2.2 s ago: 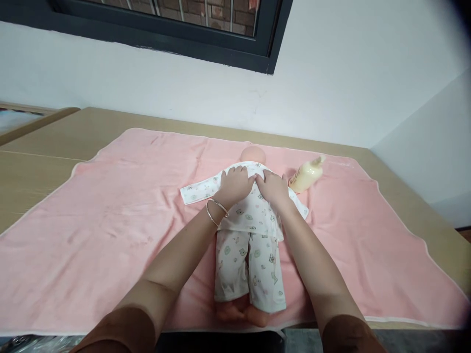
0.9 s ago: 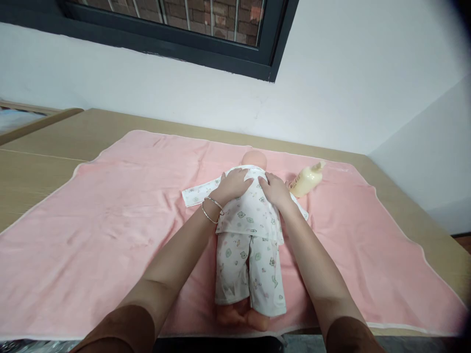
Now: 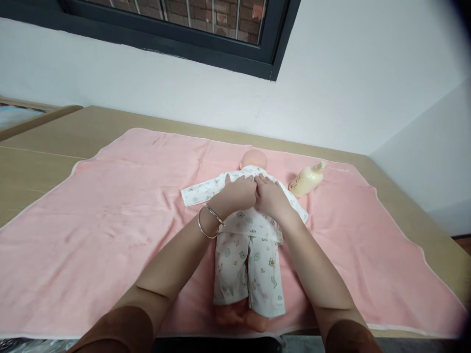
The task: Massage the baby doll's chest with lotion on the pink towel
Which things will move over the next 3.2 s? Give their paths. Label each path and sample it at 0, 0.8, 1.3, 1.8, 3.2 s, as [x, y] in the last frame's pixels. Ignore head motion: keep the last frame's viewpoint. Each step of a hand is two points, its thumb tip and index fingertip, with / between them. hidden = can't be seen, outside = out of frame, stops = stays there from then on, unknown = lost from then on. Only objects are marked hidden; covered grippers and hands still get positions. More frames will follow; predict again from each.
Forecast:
left hand: [251, 192]/[258, 193] [242, 167]/[249, 173] [245, 171]/[249, 172] [246, 166]/[247, 156] [289, 168]/[306, 170]
right hand: [254, 190]/[253, 177] [250, 183]/[251, 171] [250, 182]/[253, 167] [264, 180]/[265, 162] [309, 169]/[313, 156]

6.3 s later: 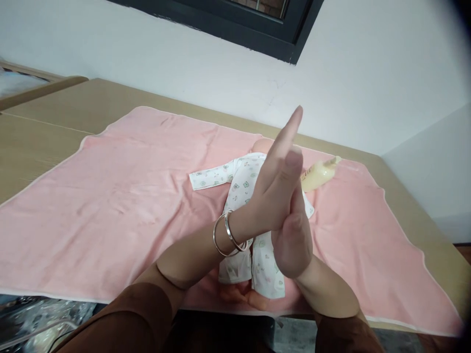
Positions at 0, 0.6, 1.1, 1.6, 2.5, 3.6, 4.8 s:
baby doll in white patterned pajamas: [247, 201] [247, 201] [254, 213] stops
left hand: [297, 141]/[312, 110] [259, 127]/[268, 135] [243, 136]/[255, 148] [238, 139]/[253, 150] [246, 143]/[257, 155] [263, 170]/[258, 167] [262, 171]/[259, 167]
right hand: [289, 216]/[291, 154] [281, 157]/[269, 150] [257, 175]/[263, 164] [259, 175]/[261, 164] [256, 175]/[255, 164] [269, 172]/[266, 170] [268, 174]/[267, 168]

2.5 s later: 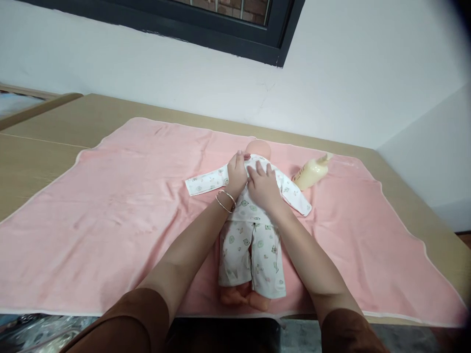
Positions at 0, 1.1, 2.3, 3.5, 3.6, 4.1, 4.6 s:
left hand: [238, 147]/[250, 157] [257, 172]/[253, 170] [256, 173]/[253, 169] [253, 166]/[251, 164] stops
right hand: [250, 177]/[250, 166] [263, 173]/[261, 172] [262, 175]/[261, 170] [263, 169]/[265, 163] stops

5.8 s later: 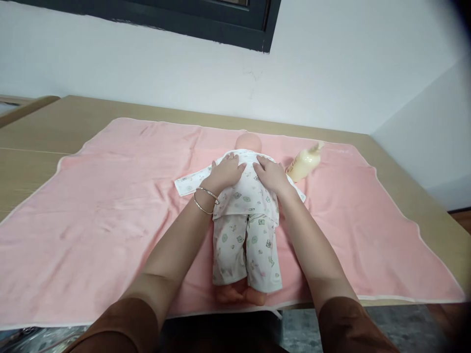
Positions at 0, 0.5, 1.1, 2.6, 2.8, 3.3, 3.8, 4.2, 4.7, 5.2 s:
left hand: [245, 162]/[240, 157] [252, 174]/[246, 165] [251, 175]/[245, 166] [250, 165]/[241, 153] [250, 165]/[241, 153] [248, 181]/[248, 171] [249, 180]/[243, 164] [251, 177]/[244, 161] [249, 183]/[243, 190] [245, 153]/[246, 159]
right hand: [255, 162]/[253, 160] [254, 168]/[252, 166] [254, 167]/[254, 167] [254, 164]/[256, 158] [254, 163]/[256, 156] [254, 176]/[252, 171] [254, 168]/[255, 159] [255, 166]/[252, 169] [254, 178]/[253, 182] [255, 162]/[253, 158]

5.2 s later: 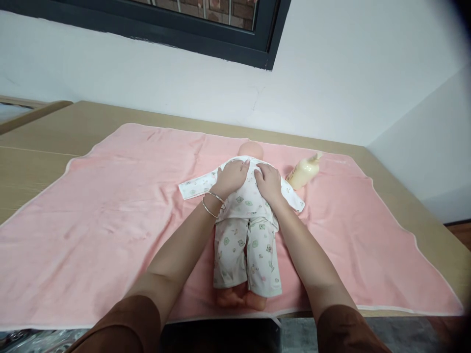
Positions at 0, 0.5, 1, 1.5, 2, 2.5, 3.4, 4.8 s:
left hand: [248, 161]/[248, 167] [246, 161]/[245, 166] [242, 160]/[241, 163] [234, 156]/[240, 164] [238, 159]/[240, 168] [292, 181]/[286, 186] [289, 171]/[307, 181] [257, 144]/[256, 113]
right hand: [257, 170]/[255, 165] [256, 170]/[254, 165] [257, 169]/[264, 162] [250, 173]/[249, 162] [244, 177]/[245, 165] [306, 150]/[304, 138] [308, 153]/[305, 140] [244, 228]/[245, 168]

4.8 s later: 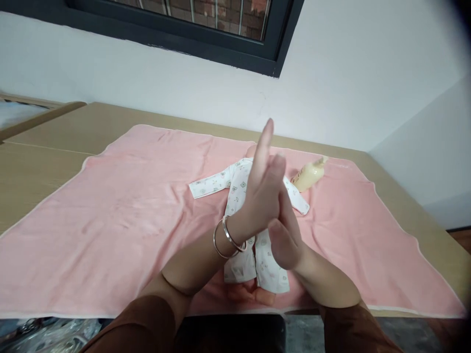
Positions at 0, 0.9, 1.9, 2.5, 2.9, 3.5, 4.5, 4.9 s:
left hand: [279, 146]/[274, 119] [243, 152]/[252, 160] [251, 166]/[254, 166] [255, 171]/[253, 165] [255, 177]/[254, 180] [256, 177]/[256, 181] [257, 174]/[249, 164] [256, 173]/[249, 164]
right hand: [265, 220]/[263, 168] [254, 174]/[256, 166] [259, 173]/[257, 165] [260, 171]/[263, 165] [263, 176]/[261, 179] [263, 177]/[261, 180] [266, 170]/[263, 165] [266, 170]/[260, 168]

